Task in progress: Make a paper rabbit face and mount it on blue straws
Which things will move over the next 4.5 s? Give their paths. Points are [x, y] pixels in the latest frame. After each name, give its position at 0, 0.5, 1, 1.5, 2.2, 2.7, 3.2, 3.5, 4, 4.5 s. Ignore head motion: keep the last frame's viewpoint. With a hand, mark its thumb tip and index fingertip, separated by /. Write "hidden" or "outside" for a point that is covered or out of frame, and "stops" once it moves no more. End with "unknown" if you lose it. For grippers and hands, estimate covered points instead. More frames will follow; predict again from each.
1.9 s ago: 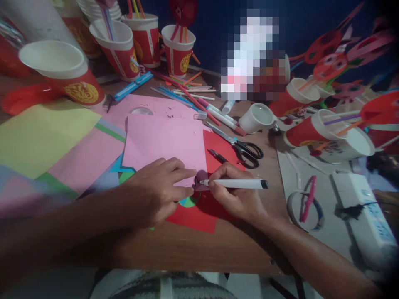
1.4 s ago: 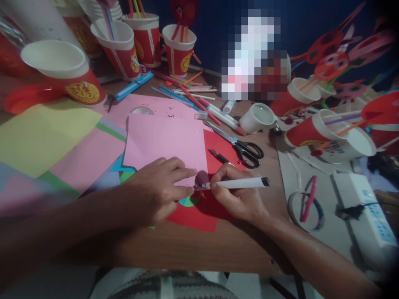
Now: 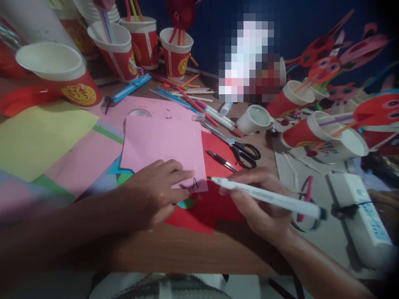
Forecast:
white marker with black cap: [268, 196] [235, 187] stops
right hand: [228, 188]/[230, 183] [209, 184]/[214, 191] [208, 184]/[211, 189] [207, 182]/[211, 186] [208, 183]/[210, 186] [207, 184]/[212, 189] [208, 183]/[213, 190] [208, 182]/[211, 186] [209, 183]/[212, 189] [209, 184]/[214, 191]

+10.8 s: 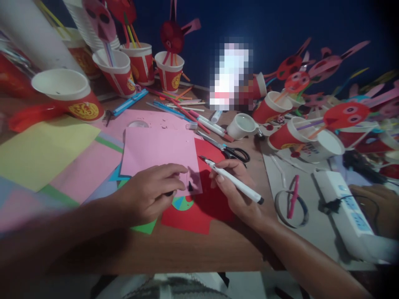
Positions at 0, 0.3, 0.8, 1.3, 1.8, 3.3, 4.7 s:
white marker with black cap: [233, 179] [232, 180] [216, 181] [219, 190] [204, 198] [159, 142] [159, 142]
pink paper rabbit ear: [190, 184] [190, 184] [190, 184] [190, 184] [190, 184] [190, 184] [184, 170]
left hand: [171, 188]/[185, 191] [163, 169]/[170, 167] [167, 174]/[172, 178] [168, 176]/[182, 174] [175, 189]/[187, 183] [153, 150]/[158, 140] [184, 168]/[181, 174]
right hand: [218, 175]/[218, 169] [235, 175]/[215, 171] [240, 183]/[213, 177] [225, 185]/[216, 187] [212, 197]/[204, 194] [206, 176]/[196, 177] [193, 165]/[189, 164]

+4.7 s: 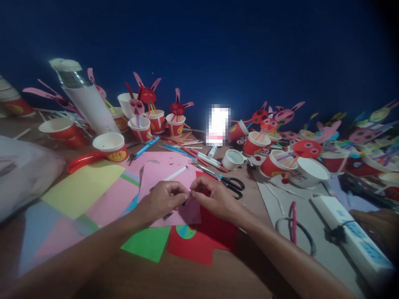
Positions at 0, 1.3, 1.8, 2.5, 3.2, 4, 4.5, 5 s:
pink paper rabbit ear: [188, 199] [193, 196] [195, 200] [195, 201] [197, 198] hidden hidden hidden
pink paper sheet: [170, 189] [170, 189] [170, 189] [170, 194] [151, 193] [153, 190] stops
left hand: [188, 197]/[186, 202] [168, 172]/[170, 178] [156, 167]/[158, 166] [150, 169]/[138, 176] [132, 160]/[127, 151] [175, 191]/[179, 194] [165, 176]/[166, 178] [151, 203]/[145, 214]
right hand: [195, 194]/[192, 193] [197, 187]/[196, 193] [198, 190]/[196, 195] [200, 192]/[196, 196] [201, 190]/[199, 194] [189, 211]/[186, 209] [187, 215]/[186, 215] [187, 218]/[187, 215]

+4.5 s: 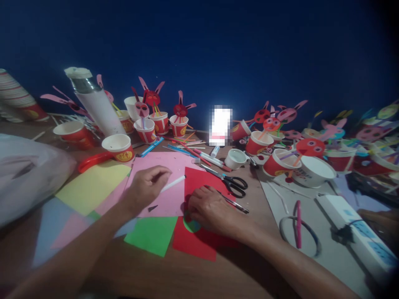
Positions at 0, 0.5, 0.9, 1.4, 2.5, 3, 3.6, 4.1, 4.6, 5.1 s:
pink paper rabbit ear: [153, 208] [153, 208] [153, 208] [153, 208] [159, 213] [160, 214] [175, 210] [201, 190] [199, 192] [190, 182]
left hand: [169, 174]/[170, 177] [156, 200]/[151, 210] [152, 210]/[149, 210] [150, 210]/[148, 211] [157, 209]/[153, 215] [154, 216]/[153, 217] [169, 215]/[165, 219] [200, 185]/[197, 191] [200, 192]/[195, 197] [190, 185]/[186, 191]
right hand: [191, 213]/[190, 213] [191, 215]/[191, 213] [194, 214]/[189, 214] [196, 214]/[193, 215] [206, 189]/[203, 191] [205, 189]/[204, 193] [196, 201]/[193, 201] [203, 182]/[206, 189] [199, 185]/[204, 191] [211, 187]/[209, 192]

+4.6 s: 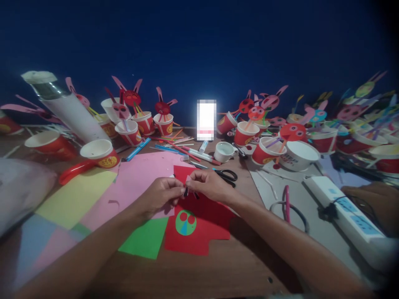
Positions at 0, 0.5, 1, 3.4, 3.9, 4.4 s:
pink paper rabbit ear: [186, 190] [177, 181] [181, 186] [181, 190] stops
left hand: [187, 190]/[182, 196] [177, 184]/[174, 191] [178, 191]/[177, 195] unknown
right hand: [185, 184]/[192, 188] [200, 184]/[198, 188] [198, 184]/[196, 188] [200, 171]/[199, 176] [185, 197]/[178, 174] [166, 227]/[168, 195]

